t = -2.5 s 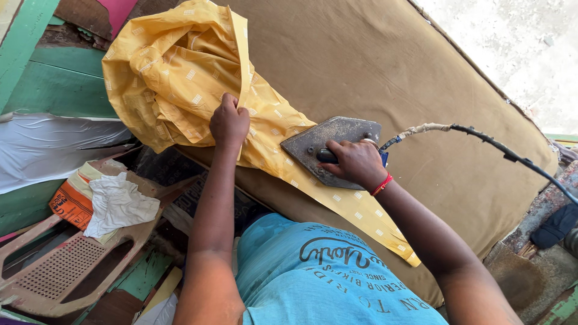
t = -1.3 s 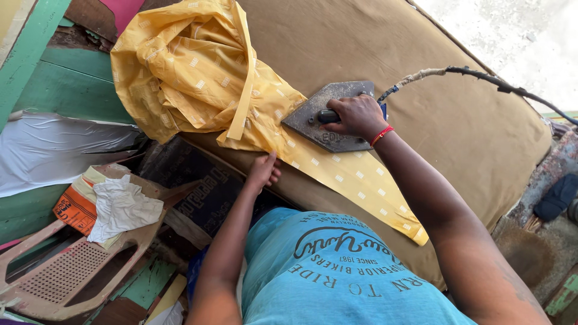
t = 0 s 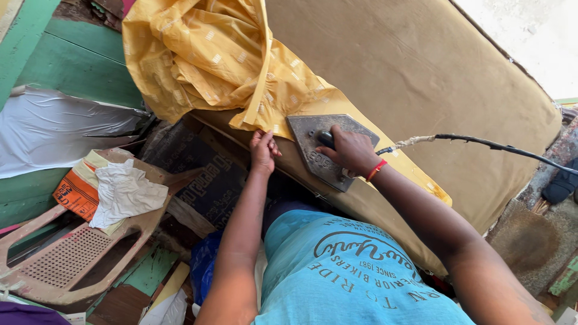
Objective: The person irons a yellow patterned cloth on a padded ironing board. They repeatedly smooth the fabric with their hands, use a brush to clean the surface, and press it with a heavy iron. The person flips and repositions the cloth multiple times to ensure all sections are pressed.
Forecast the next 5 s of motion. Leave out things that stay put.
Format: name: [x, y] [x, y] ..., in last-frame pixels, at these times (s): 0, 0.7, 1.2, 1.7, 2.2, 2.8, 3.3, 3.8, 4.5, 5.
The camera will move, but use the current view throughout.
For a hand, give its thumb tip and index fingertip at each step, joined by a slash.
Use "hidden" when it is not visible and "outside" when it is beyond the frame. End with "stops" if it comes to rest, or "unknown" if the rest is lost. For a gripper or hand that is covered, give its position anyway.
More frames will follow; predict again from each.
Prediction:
yellow patterned shirt: [230, 68] [242, 75] [242, 75] [267, 86] [278, 86] [250, 63] [244, 66] [248, 64] [276, 66] [287, 68]
heavy metal electric iron: [330, 147] [316, 146] [376, 167] [406, 186] [408, 181] [372, 142] [362, 136] [361, 140] [385, 151] [401, 163]
left hand: [271, 131]/[268, 135] [276, 214]/[273, 223] [280, 197]/[277, 195] [397, 181]/[409, 174] [398, 174]/[398, 169] [355, 137]/[359, 132] [346, 137]/[349, 127] [347, 140]/[349, 131] [372, 162]/[372, 143] [388, 171]/[387, 153]
right hand: [316, 150]/[335, 138] [296, 147]/[292, 114] [362, 166]/[368, 136] [415, 225]/[421, 210] [411, 237]/[417, 221] [406, 194]/[414, 199] [408, 182]/[410, 190] [410, 186]/[408, 192] [419, 185]/[435, 181] [419, 182]/[435, 178]

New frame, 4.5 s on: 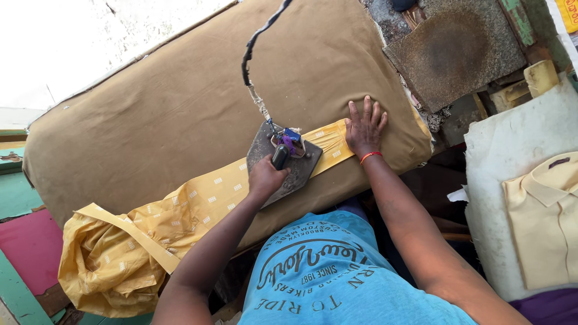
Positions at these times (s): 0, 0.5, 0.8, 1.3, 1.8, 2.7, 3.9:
yellow patterned shirt: [163, 230] [168, 222] [164, 230] [164, 230] [164, 230] [164, 230] [152, 238]
heavy metal electric iron: [282, 161] [300, 151] [305, 140] [322, 137] [343, 153] [363, 121] [451, 74]
left hand: [289, 172]/[276, 160] [305, 161]/[292, 150] [310, 146]/[297, 139] [318, 142]/[308, 130] [354, 159]/[342, 142] [351, 266]/[349, 271] [170, 247]/[163, 237]
right hand: [347, 120]/[351, 104] [345, 119]/[349, 101] [348, 130]/[350, 114] [363, 168]/[361, 152] [429, 147]/[427, 149] [353, 120]/[338, 110] [375, 124]/[384, 118]

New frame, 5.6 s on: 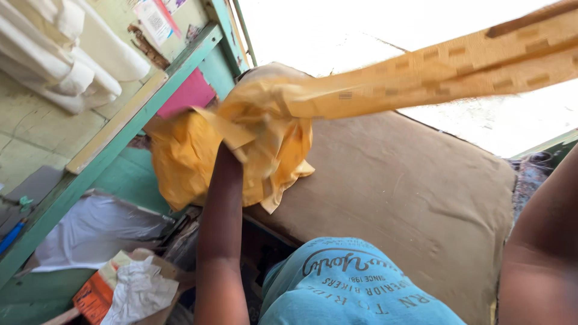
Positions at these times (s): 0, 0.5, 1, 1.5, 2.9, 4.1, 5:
yellow patterned shirt: [262, 126] [264, 147] [261, 134] [263, 160] [312, 102] [421, 112] [451, 128]
left hand: [183, 74]/[183, 79] [224, 121]/[224, 115] [225, 122]/[226, 108] [333, 160]/[329, 147] [267, 139]/[258, 124] [265, 139]/[258, 117] [291, 185]/[299, 184]
right hand: outside/[575, 25] outside/[561, 90] outside/[575, 111] [302, 146]/[304, 135] [390, 66]/[389, 61] outside/[565, 87] outside

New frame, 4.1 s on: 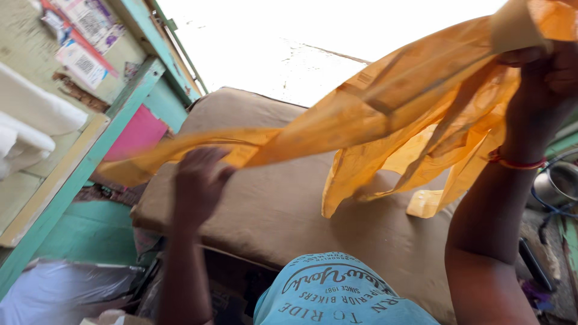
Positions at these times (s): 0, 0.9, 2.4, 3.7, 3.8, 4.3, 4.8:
yellow patterned shirt: [397, 113] [424, 116] [262, 186] [334, 187] [327, 187] [343, 193] [343, 201]
left hand: [245, 170]/[231, 150] [281, 201]/[289, 198] [333, 286]/[328, 283] [286, 174]/[280, 158] [289, 167]/[280, 153] [290, 148]/[281, 144] [239, 188]/[240, 187]
right hand: [531, 53]/[519, 56] outside/[561, 37] [355, 142]/[351, 142] [442, 143]/[446, 145] [435, 153]/[436, 157] [457, 159]/[453, 163] [425, 214]/[431, 209]

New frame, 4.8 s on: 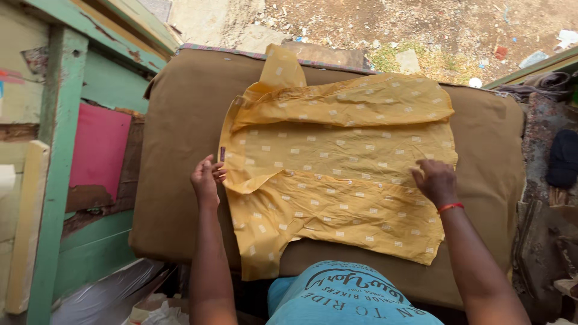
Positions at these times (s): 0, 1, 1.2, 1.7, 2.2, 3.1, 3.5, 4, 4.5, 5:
yellow patterned shirt: [330, 162] [329, 160] [334, 161] [324, 148] [324, 148] [326, 130] [330, 136] [332, 146] [336, 147] [337, 146]
dark blue brush pad: [564, 159] [564, 159] [564, 159] [564, 159] [564, 159] [252, 166] [256, 170] [447, 211] [262, 156] [438, 154]
left hand: [215, 165]/[217, 161] [241, 195]/[240, 205] [240, 197]/[239, 206] [280, 171]/[271, 159] [441, 223]/[442, 197] [269, 207]/[267, 203] [227, 171]/[227, 178] [229, 166]/[228, 171] [231, 165]/[226, 170] [241, 161]/[238, 156]
right hand: [417, 171]/[423, 165] [422, 223]/[421, 233] [433, 226]/[438, 236] [397, 174]/[395, 159] [515, 82]/[516, 86] [263, 180]/[247, 166] [264, 182]/[256, 180] [454, 208]/[430, 204] [269, 165]/[261, 154] [429, 162]/[432, 142]

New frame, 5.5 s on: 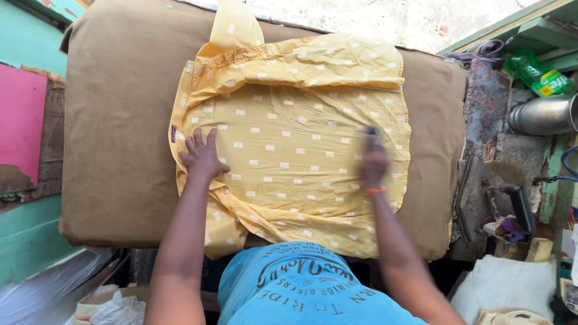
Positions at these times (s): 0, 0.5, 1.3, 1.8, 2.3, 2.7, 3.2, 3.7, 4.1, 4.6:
yellow patterned shirt: [289, 144] [289, 144] [290, 119] [292, 126] [299, 115] [288, 114] stops
dark blue brush pad: [371, 143] [248, 84] [241, 69] [289, 63] [415, 71] [309, 140] [340, 187] [349, 147] [489, 46] [526, 67]
left hand: [225, 171]/[213, 129] [239, 92]/[233, 64] [231, 65]/[229, 65] [231, 76]/[225, 75] [231, 74]/[225, 71] [252, 140]/[245, 113] [306, 203]/[300, 195] [359, 232]/[356, 217] [370, 182]/[368, 176] [383, 144]/[373, 122]
right hand: [364, 150]/[365, 134] [254, 99]/[245, 85] [236, 78]/[231, 67] [289, 73]/[284, 55] [412, 82]/[415, 60] [325, 140]/[318, 129] [352, 203]/[348, 185] [360, 168]/[351, 152] [485, 61]/[496, 52] [478, 30]/[480, 30]

